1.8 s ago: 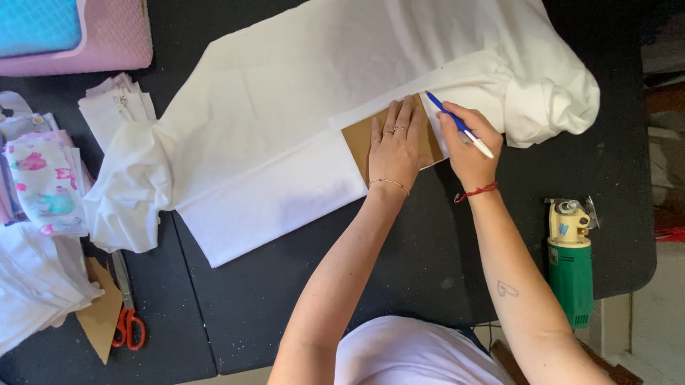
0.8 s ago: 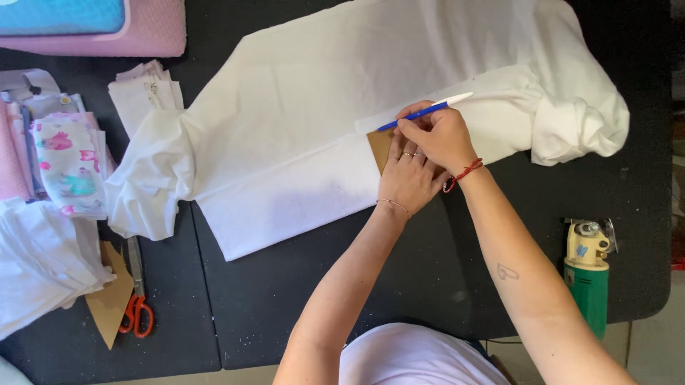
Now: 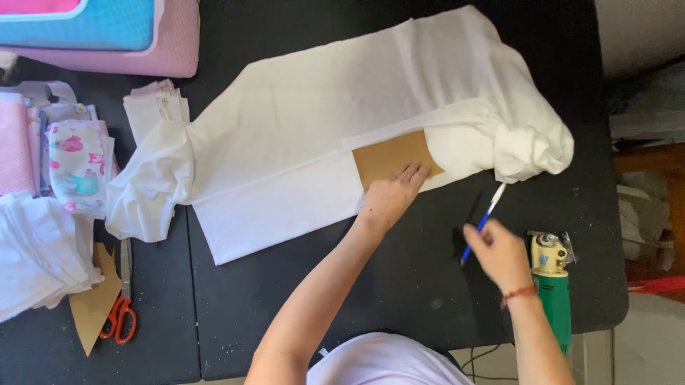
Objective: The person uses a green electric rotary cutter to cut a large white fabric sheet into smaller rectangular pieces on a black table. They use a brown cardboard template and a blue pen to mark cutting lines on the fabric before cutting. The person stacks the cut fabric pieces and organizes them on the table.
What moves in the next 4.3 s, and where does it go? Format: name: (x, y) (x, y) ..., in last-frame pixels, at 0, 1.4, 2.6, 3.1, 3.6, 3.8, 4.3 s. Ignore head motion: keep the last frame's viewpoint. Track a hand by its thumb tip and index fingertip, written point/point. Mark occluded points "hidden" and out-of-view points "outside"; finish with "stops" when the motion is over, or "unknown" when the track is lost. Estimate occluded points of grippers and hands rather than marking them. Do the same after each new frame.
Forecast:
blue and white pen: (483, 224) (470, 265) stops
square brown cardboard template: (394, 160) (180, 322) stops
green electric rotary cutter: (552, 287) (270, 331) (201, 272) (212, 280) (310, 307) (309, 293) (298, 257)
large white fabric sheet: (342, 120) (297, 161) (299, 152) (313, 136) (340, 134) stops
left hand: (421, 187)/(424, 169) (204, 272)/(204, 271) (195, 276)/(198, 276) (154, 255)/(163, 253) (252, 264)/(242, 248) (271, 261)/(260, 240) (273, 260)/(265, 239)
right hand: (467, 227)/(479, 239) (251, 353)/(283, 319) (165, 288)/(221, 264) (186, 305)/(228, 274) (283, 322)/(321, 300) (284, 308)/(320, 288) (272, 273)/(310, 253)

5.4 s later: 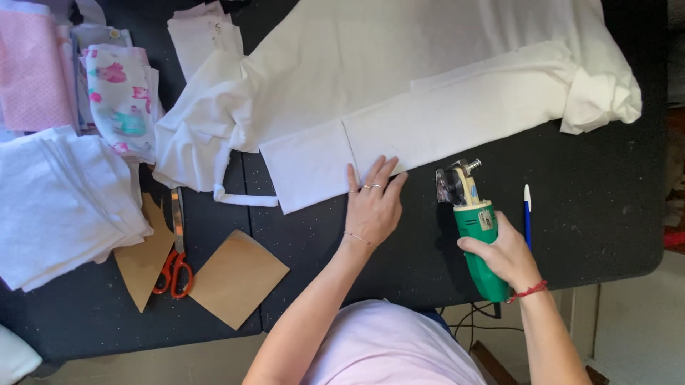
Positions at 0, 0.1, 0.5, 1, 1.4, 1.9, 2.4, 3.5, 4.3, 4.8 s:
green electric rotary cutter: (476, 228) (479, 217) (474, 191) (464, 150) (459, 125) (518, 224) (557, 177) (545, 102) (547, 54) (530, 52)
left hand: (394, 192)/(404, 173) (414, 187)/(423, 162) (424, 184)/(430, 157) (425, 183)/(430, 156) (425, 182)/(431, 154) (427, 179)/(437, 147) (495, 155)/(508, 126) (493, 150)/(506, 123) (492, 143)/(502, 123) (491, 141)/(500, 121)
right hand: (455, 244)/(478, 223) (458, 232)/(481, 213) (455, 205)/(478, 187) (441, 163)/(468, 147) (435, 143)/(460, 127) (502, 238)/(513, 220) (544, 188)/(553, 172) (526, 115)/(544, 104) (581, 75)/(558, 52) (566, 64)/(534, 43)

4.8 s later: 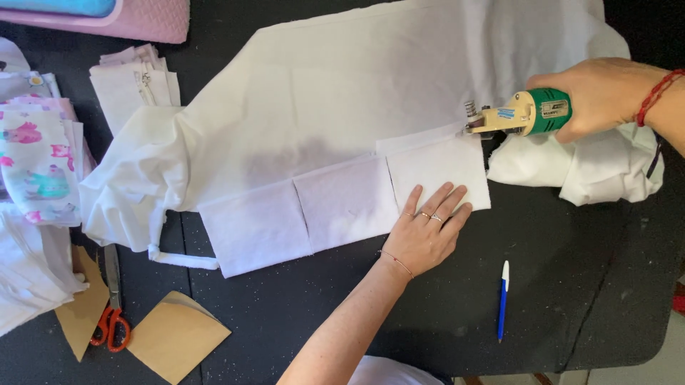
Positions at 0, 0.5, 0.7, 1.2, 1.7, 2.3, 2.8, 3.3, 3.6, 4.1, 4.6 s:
green electric rotary cutter: (522, 114) (503, 116) (493, 119) (464, 125) (434, 132) (395, 143) (353, 155) (311, 167) (285, 172) (234, 185) (196, 199)
left hand: (457, 223)/(469, 205) (453, 228)/(465, 207) (452, 225)/(464, 207) (450, 225)/(461, 207) (447, 227)/(458, 208) (443, 229)/(451, 210) (316, 243)/(324, 230) (294, 246)/(291, 226) (282, 247)/(282, 230) (273, 252)/(272, 232) (272, 249)/(269, 234)
right hand: (562, 138)/(530, 102) (547, 137)/(518, 107) (536, 137)/(503, 109) (506, 142)/(470, 112) (475, 148)/(448, 122) (438, 157)/(411, 131) (391, 170)/(372, 145) (344, 182)/(325, 151) (317, 187)/(301, 156) (267, 201)/(256, 171) (233, 212)/(212, 178)

